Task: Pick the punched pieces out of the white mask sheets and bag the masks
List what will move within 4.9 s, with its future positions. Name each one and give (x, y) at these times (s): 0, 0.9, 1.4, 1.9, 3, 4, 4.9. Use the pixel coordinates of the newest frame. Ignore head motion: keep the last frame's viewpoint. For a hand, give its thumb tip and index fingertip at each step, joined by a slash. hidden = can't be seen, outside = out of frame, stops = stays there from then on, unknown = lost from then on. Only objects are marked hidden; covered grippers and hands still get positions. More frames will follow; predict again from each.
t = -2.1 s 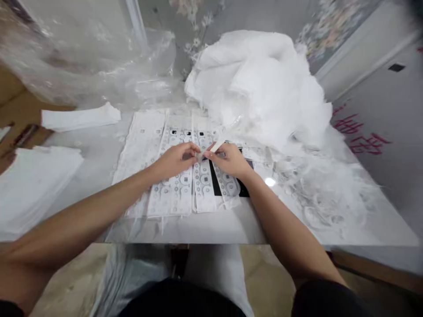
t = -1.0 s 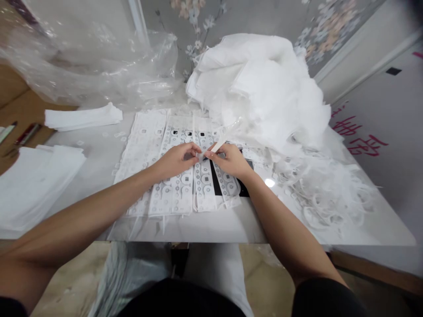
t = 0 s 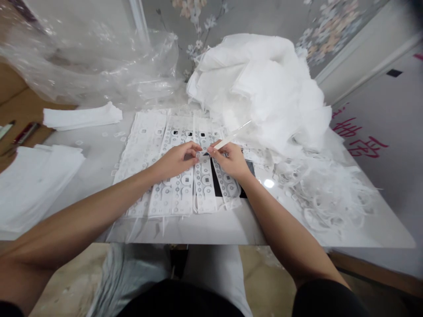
white-handled pick tool: (228, 139) (218, 148) (214, 155) (239, 133) (241, 178) (236, 179) (246, 136)
left hand: (200, 159)/(201, 152) (202, 160)/(201, 154) (200, 159)/(199, 152) (202, 162)/(201, 153) (204, 182)/(212, 162) (205, 182)/(213, 162) (211, 172)/(215, 160)
right hand: (208, 147)/(209, 153) (202, 155)/(201, 159) (203, 155)/(198, 158) (217, 139)/(216, 145) (214, 178)/(213, 181) (212, 179)/(212, 180) (226, 147)/(225, 153)

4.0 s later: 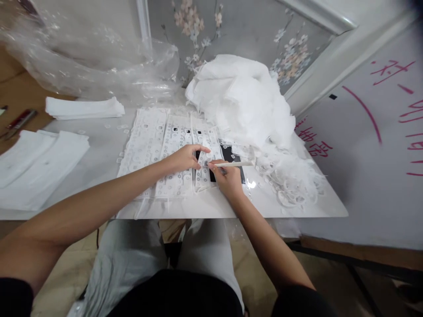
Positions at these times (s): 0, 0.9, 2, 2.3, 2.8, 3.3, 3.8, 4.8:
white-handled pick tool: (229, 165) (235, 134) (224, 155) (243, 137) (237, 138) (225, 157) (225, 150) (245, 161)
right hand: (210, 165)/(209, 167) (220, 142)/(218, 147) (218, 150)/(213, 153) (223, 142)/(220, 144) (219, 144)/(216, 147) (216, 150)/(211, 153) (217, 148)/(211, 148) (228, 163)/(224, 165)

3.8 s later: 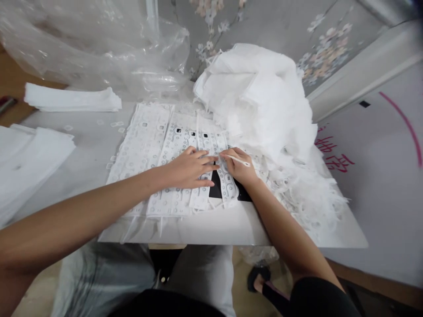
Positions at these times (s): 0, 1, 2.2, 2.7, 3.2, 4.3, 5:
white-handled pick tool: (235, 159) (259, 178) (241, 178) (233, 181) (278, 181) (197, 198) (216, 181)
left hand: (214, 181)/(221, 167) (215, 181)/(220, 166) (213, 192)/(217, 160) (213, 192)/(218, 161) (216, 199)/(221, 159) (192, 183)/(202, 150) (192, 191)/(203, 149)
right hand: (226, 156)/(219, 155) (238, 178)/(232, 178) (222, 175)/(216, 176) (212, 178)/(207, 180) (250, 166)/(245, 162) (188, 186)/(184, 186) (203, 175)/(199, 173)

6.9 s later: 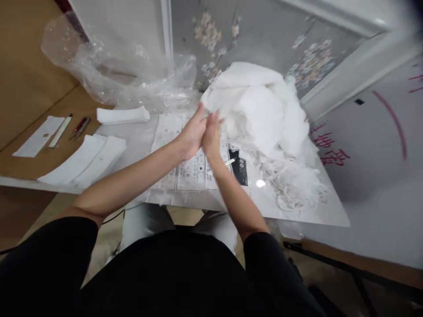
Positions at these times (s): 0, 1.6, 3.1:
white-handled pick tool: (228, 163) (217, 169) (214, 159)
left hand: (204, 109)/(219, 114) (191, 158)/(191, 161) (195, 174)/(199, 159)
right hand: (211, 113)/(218, 110) (229, 174)/(225, 166) (206, 167)/(206, 169)

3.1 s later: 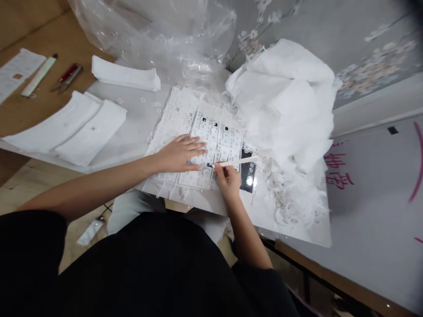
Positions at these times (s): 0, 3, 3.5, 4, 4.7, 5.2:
white-handled pick tool: (233, 162) (236, 184) hidden hidden hidden hidden
left hand: (201, 169)/(209, 153) (276, 264)/(298, 206) (343, 182)/(352, 147) unknown

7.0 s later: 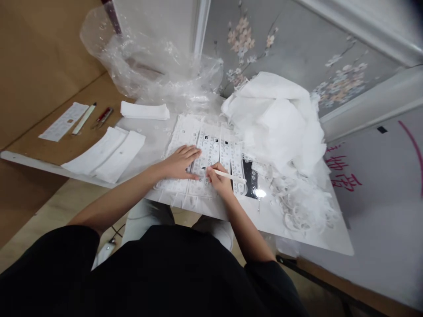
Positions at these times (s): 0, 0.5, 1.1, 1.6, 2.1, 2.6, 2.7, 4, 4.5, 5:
white-handled pick tool: (227, 175) (224, 177) (213, 193) (213, 194) (253, 179) (202, 173) (201, 173) (227, 170) (188, 171) (182, 186)
right hand: (209, 167)/(210, 172) (205, 173)/(207, 177) (200, 179)/(199, 177) (201, 176)/(202, 176) (240, 161)/(238, 160) (188, 168)/(189, 171) (188, 169)/(189, 171) (207, 155)/(208, 155) (173, 166)/(173, 168) (170, 174)/(170, 172)

